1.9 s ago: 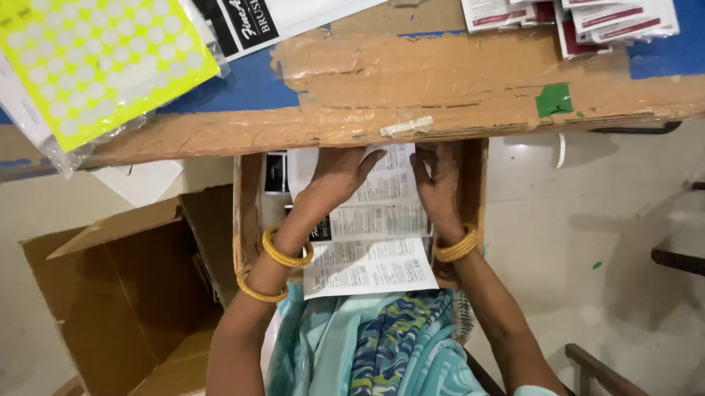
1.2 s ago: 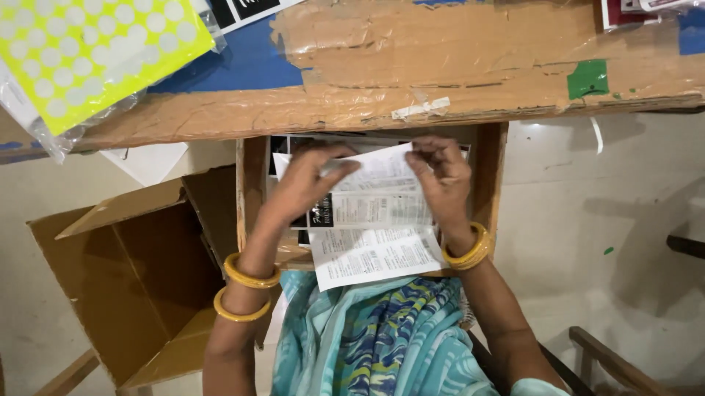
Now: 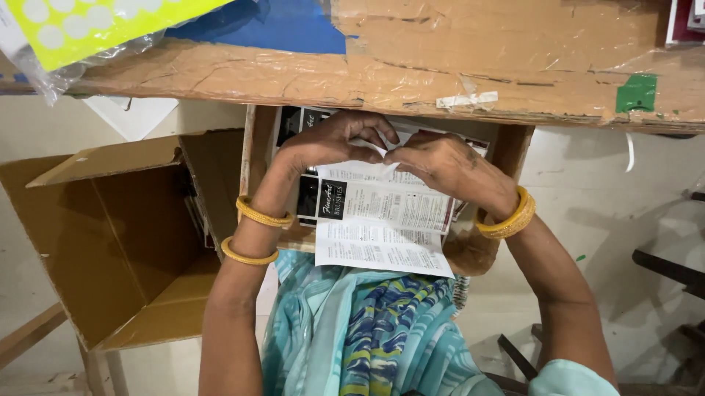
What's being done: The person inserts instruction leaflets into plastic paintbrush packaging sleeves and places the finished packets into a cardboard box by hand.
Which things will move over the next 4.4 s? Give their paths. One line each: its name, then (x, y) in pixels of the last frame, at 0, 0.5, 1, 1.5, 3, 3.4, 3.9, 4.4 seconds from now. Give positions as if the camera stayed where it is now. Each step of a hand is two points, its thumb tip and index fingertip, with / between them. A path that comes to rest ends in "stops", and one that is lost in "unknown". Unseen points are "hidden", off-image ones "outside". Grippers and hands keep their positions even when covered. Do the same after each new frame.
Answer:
white sheet of printed labels: (381, 209) (376, 195) (370, 193) (370, 194) (366, 185) stops
small white printed label: (397, 165) (391, 145) (386, 140) (388, 143) (457, 210) (370, 107) (260, 7) outside
left hand: (379, 163)/(391, 145) (365, 142)/(373, 126) (359, 138)/(367, 126) (359, 139)/(370, 116) (412, 227)/(420, 163) (308, 108)/(300, 102) (211, 39)/(201, 36) (170, 21)/(158, 19)
right hand: (398, 171)/(389, 160) (390, 151)/(378, 142) (388, 149)/(372, 137) (379, 146)/(372, 120) (480, 200)/(476, 192) (400, 6)/outside (406, 22)/outside outside

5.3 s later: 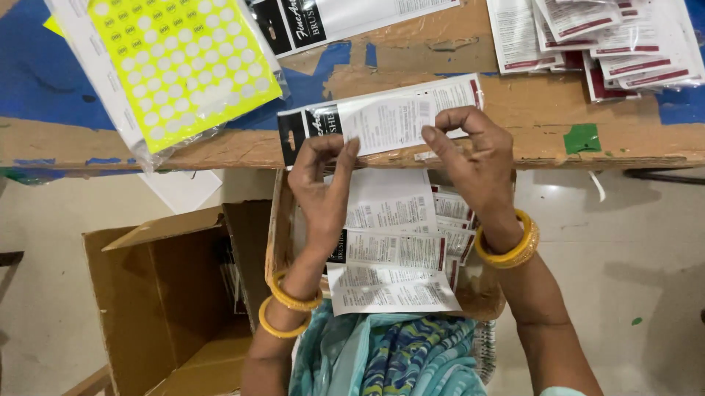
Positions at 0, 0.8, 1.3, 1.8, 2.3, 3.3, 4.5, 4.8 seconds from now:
small white printed label: (391, 124) (405, 109) (398, 113) (387, 115) (386, 117) (387, 112) (391, 251) (391, 251)
black and white brush sleeve: (380, 121) (397, 113) (396, 115) (388, 118) (384, 118) (380, 111) (387, 258) (381, 245)
left hand: (352, 147)/(346, 145) (362, 132)/(333, 103) (358, 130)/(333, 108) (355, 128)/(329, 108) (353, 130)/(327, 109) (363, 137)/(359, 114) (396, 204)/(384, 173) (421, 195)/(416, 165)
right hand: (428, 128)/(436, 124) (433, 118)/(441, 116) (425, 123)/(437, 125) (426, 125)/(433, 126) (423, 124)/(432, 127) (432, 108)/(451, 94) (431, 233)/(443, 202) (428, 213)/(435, 194)

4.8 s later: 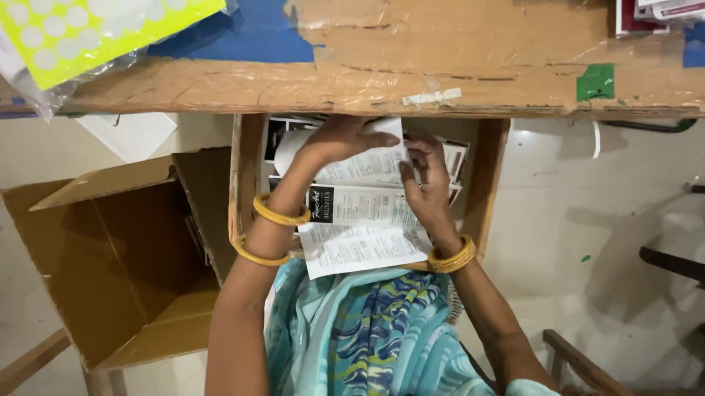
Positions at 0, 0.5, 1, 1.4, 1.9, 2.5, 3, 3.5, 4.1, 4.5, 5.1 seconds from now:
small white printed label: (374, 165) (372, 161) (368, 170) (437, 216) (490, 181) (401, 141) (397, 127) (381, 68) (365, 52) (361, 56) (358, 55)
black and white brush sleeve: hidden hidden hidden hidden outside (349, 56) (349, 56) (349, 56) (369, 60) (365, 61) (363, 60)
left hand: (395, 143)/(390, 108) (380, 145)/(382, 119) (378, 124)/(375, 111) (393, 163)/(413, 140) outside (349, 153)/(348, 87) (344, 143)/(336, 130) (324, 84)/(269, 20) (316, 68)/(255, 11) stops
right hand: (403, 164)/(411, 142) (388, 167)/(388, 153) (390, 183)/(395, 181) (495, 211)/(495, 217) (542, 163)/(550, 169) (459, 130)/(474, 123) (455, 127)/(504, 81) (421, 74)/(434, 64) (400, 62)/(413, 61) stops

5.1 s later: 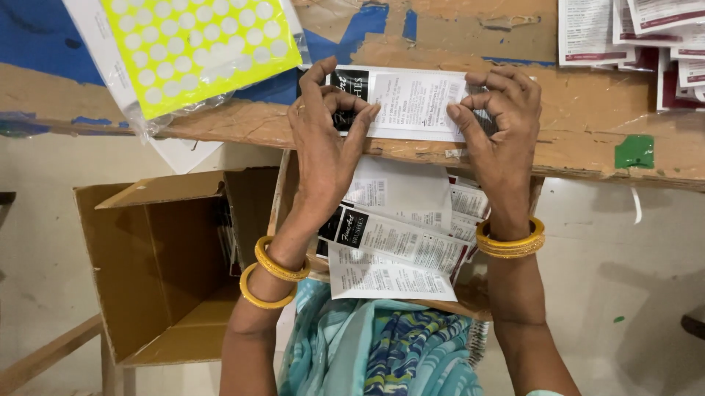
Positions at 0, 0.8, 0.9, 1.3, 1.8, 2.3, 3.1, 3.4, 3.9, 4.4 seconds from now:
white sheet of printed labels: (393, 222) (393, 222) (393, 222) (393, 222) (398, 200) (403, 211) (399, 208) (392, 204) (392, 217) (392, 217)
small white printed label: (418, 103) (411, 101) (413, 101) (427, 244) (415, 252) (410, 248) stops
small white printed label: hidden hidden hidden (369, 188) (369, 188) (359, 182) (339, 215) (395, 265) (388, 174) outside
black and white brush sleeve: (419, 105) (414, 102) (415, 102) (441, 245) (395, 247) stops
left hand: (374, 110)/(330, 62) (374, 116)/(378, 74) (354, 116)/(361, 81) (300, 178)/(303, 169) (353, 144)/(348, 140) (352, 168)/(348, 141) (338, 174)/(336, 154) (328, 167)/(323, 148) (382, 174)/(377, 161) (264, 4)/outside
right hand: (448, 110)/(460, 112) (349, 165)/(392, 68) (372, 161)/(423, 71) (471, 254)/(447, 212) (388, 268)/(375, 235) (365, 176)/(364, 158) (368, 227)/(364, 223) (433, 267)/(432, 263) (454, 96)/(488, 14) outside

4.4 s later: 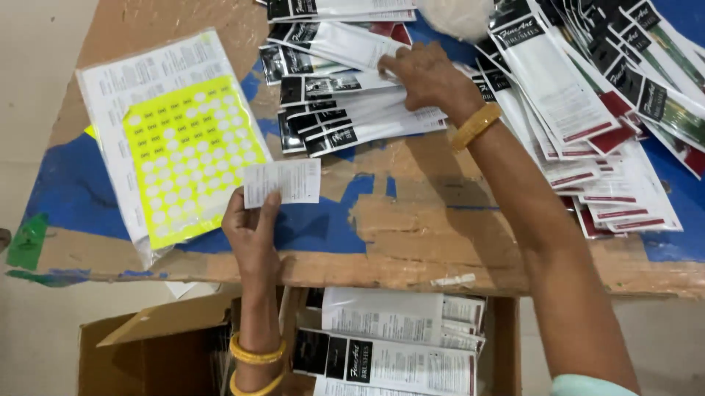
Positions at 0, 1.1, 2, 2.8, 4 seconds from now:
small white printed label: (282, 183) (281, 354) (389, 339) (436, 288) (417, 268)
black and white brush sleeve: (347, 46) (405, 231) (402, 251) (408, 259) (403, 252)
left hand: (273, 194)/(266, 183) (263, 318)/(259, 296) (358, 303)/(357, 284) (396, 264)/(387, 245) (377, 255)/(345, 227)
right hand: (414, 99)/(384, 70) outside (413, 254)/(401, 215) (442, 259)/(449, 259) (431, 246)/(438, 243)

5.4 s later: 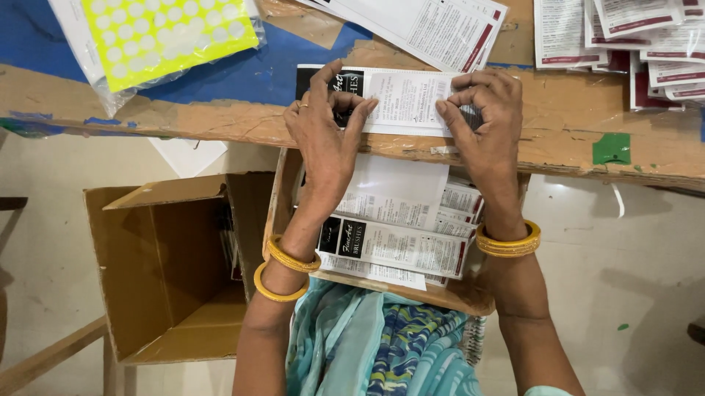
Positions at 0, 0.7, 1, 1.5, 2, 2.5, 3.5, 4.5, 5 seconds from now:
white sheet of printed labels: (386, 218) (386, 218) (386, 218) (386, 218) (402, 213) (384, 213) (393, 209) (373, 223) (373, 223)
small white printed label: (410, 101) (405, 97) (408, 97) (427, 203) (403, 260) (397, 257) stops
small white printed label: hidden hidden hidden hidden (369, 199) (351, 204) (355, 180) (393, 228) (361, 193)
black and white brush sleeve: (405, 101) (410, 98) (406, 98) (430, 206) (387, 257) (379, 254) stops
black and white brush sleeve: (408, 22) (408, 22) (408, 22) (408, 22) (408, 22) (408, 22) (408, 22) (408, 22) (409, 77)
left hand: (375, 101)/(341, 65) (372, 120)/(377, 93) (369, 116)/(370, 84) (286, 181)/(283, 169) (347, 184)/(344, 185) (334, 190)/(338, 199) (338, 179)/(345, 180) (377, 240)/(370, 237) (325, 210)/(324, 206)
right hand: (439, 105)/(450, 106) (329, 130)/(359, 43) (384, 145)/(421, 55) (464, 220)/(440, 184) (391, 275)/(387, 243) (344, 199)/(342, 187) (346, 193)/(345, 177) (402, 177)/(423, 113) (437, 117)/(415, 64)

